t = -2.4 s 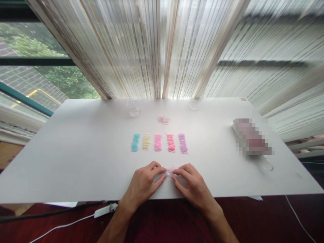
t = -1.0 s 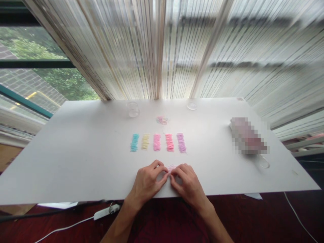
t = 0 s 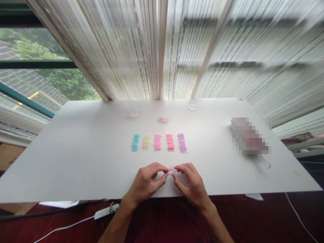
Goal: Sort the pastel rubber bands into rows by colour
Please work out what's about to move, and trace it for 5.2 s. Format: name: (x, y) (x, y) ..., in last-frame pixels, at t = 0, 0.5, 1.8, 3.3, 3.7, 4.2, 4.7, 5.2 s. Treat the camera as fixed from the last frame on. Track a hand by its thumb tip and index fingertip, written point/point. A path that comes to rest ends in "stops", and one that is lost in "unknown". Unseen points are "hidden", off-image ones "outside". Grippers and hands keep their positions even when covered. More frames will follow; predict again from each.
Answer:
purple rubber band: (171, 169) (171, 171) (184, 152) (183, 152) (183, 152) (183, 152) (183, 152) hidden
pink rubber band: hidden hidden hidden hidden hidden (171, 169) (169, 168) (158, 149)
left hand: (165, 174)/(169, 172) (165, 173)/(168, 172) (160, 171)/(163, 167) (164, 171)/(166, 167) (165, 171)/(169, 169) (165, 171)/(168, 170) (164, 168)/(166, 168) (155, 151)/(157, 151)
right hand: (175, 173)/(173, 169) (176, 173)/(174, 174) (189, 154)/(187, 153) (174, 173)/(173, 177) (178, 172)/(179, 175) (178, 170)/(177, 173) (175, 169)/(174, 171) (182, 162)/(179, 163)

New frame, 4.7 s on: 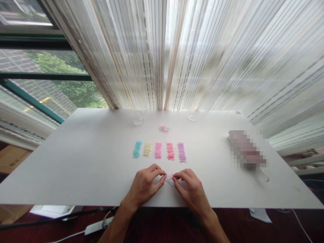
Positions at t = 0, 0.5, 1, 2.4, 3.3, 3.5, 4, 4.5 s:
pink rubber band: (169, 177) (159, 158) (158, 158) hidden hidden hidden hidden hidden
left hand: (163, 176)/(166, 176) (156, 159)/(158, 159) (153, 159)/(155, 159) (164, 180)/(168, 175) (165, 180)/(168, 175) (166, 179)/(168, 180) (165, 180)/(169, 180) (164, 179)/(168, 178)
right hand: (175, 178)/(173, 180) (181, 171)/(179, 173) (181, 171)/(178, 173) (178, 179)/(176, 176) (181, 173)/(177, 172) (178, 176)/(177, 178) (179, 174)/(177, 178) (175, 181)/(173, 182)

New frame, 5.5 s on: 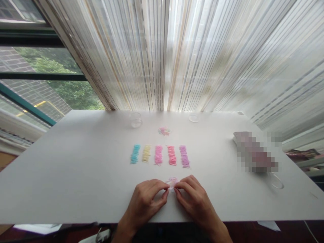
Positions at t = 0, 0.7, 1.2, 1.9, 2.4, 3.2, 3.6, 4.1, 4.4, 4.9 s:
pink rubber band: hidden hidden (172, 182) (174, 182) (175, 183) (158, 164) stops
purple rubber band: hidden hidden hidden hidden hidden hidden hidden (177, 181) (187, 166) (186, 167)
left hand: (166, 190)/(171, 190) (167, 189)/(170, 186) (168, 186)/(171, 185) (170, 185)/(172, 186) (170, 184)/(173, 187) (154, 164)/(155, 164) (162, 174)/(166, 172) (170, 180)/(174, 175) (168, 182)/(170, 180) (170, 187)/(170, 184)
right hand: (178, 188)/(175, 191) (182, 184)/(179, 185) (181, 186)/(176, 187) (181, 186)/(176, 187) (182, 186)/(178, 186) (183, 185)/(179, 180) (184, 184)/(181, 178) (184, 180)/(180, 178) (194, 167)/(191, 165) (194, 172)/(190, 168)

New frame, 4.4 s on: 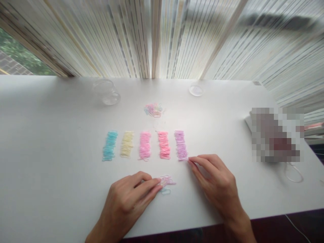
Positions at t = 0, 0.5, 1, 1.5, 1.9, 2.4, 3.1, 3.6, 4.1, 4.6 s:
coral pink rubber band: hidden hidden hidden hidden hidden (162, 190) (144, 159) (160, 163) (165, 162) (165, 162)
purple rubber band: hidden hidden hidden hidden hidden hidden hidden hidden (175, 173) (183, 160)
left hand: (157, 186)/(160, 183) (159, 192)/(160, 187) (154, 192)/(159, 187) (152, 186)/(158, 184) (151, 189)/(158, 185) (154, 197)/(158, 196) (136, 162)/(138, 159) (152, 167)/(154, 165) (168, 175)/(171, 172) (151, 191)/(154, 182)
right hand: (194, 163)/(189, 161) (193, 170)/(189, 165) (169, 199)/(163, 195) (168, 196)/(164, 194) (167, 195)/(162, 197) (170, 198)/(164, 196) (173, 195)/(168, 196) (175, 191)/(170, 191) (183, 177)/(178, 176) (191, 162)/(186, 159)

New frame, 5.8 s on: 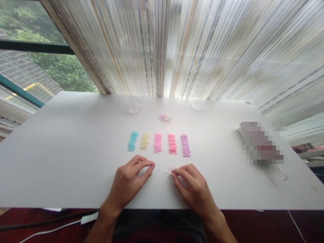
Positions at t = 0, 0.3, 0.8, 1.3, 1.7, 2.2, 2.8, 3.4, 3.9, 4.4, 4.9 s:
teal rubber band: (158, 165) (133, 150) (130, 150) (130, 150) hidden hidden hidden hidden hidden hidden hidden
teal rubber band: hidden hidden hidden (172, 176) (172, 177) (172, 177) (130, 151) stops
left hand: (151, 165)/(154, 165) (129, 152)/(131, 152) (125, 150)/(127, 150) (134, 158)/(136, 154) (167, 179)/(169, 179) (166, 178)/(169, 177) (126, 151)/(126, 150) (122, 150)/(125, 149) (127, 152)/(128, 149) (162, 173)/(165, 169) (161, 170)/(163, 172)
right hand: (176, 175)/(171, 174) (178, 176)/(174, 176) (176, 178)/(171, 177) (179, 177)/(175, 177) (179, 177)/(178, 181) (178, 177)/(176, 181) (182, 175)/(178, 177) (181, 175)/(178, 177) (182, 175)/(178, 177) (186, 172)/(181, 168) (183, 172)/(179, 170)

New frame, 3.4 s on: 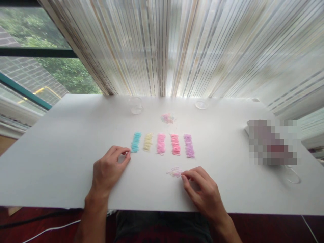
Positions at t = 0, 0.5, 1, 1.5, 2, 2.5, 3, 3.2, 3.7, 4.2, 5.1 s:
pink rubber band: hidden hidden hidden hidden (177, 175) (178, 176) (163, 157) (162, 157) (163, 153) hidden hidden
purple rubber band: hidden hidden hidden hidden hidden hidden hidden hidden hidden (180, 172) (192, 153)
left hand: (126, 151)/(128, 150) (130, 152)/(132, 150) (166, 174)/(169, 170) (165, 171)/(166, 173) (172, 179)/(174, 177) (173, 178)/(176, 178) (157, 159)/(159, 158) (157, 157)/(159, 157) (170, 165)/(172, 165) (173, 172)/(176, 172) (168, 175)/(169, 173)
right hand: (185, 176)/(182, 178) (186, 176)/(182, 179) (191, 173)/(185, 170) (187, 174)/(183, 171) (183, 179)/(180, 179) (185, 179)/(181, 177) (186, 177)/(182, 175) (187, 177)/(182, 175) (188, 175)/(184, 170) (187, 176)/(183, 175) (198, 155)/(196, 155)

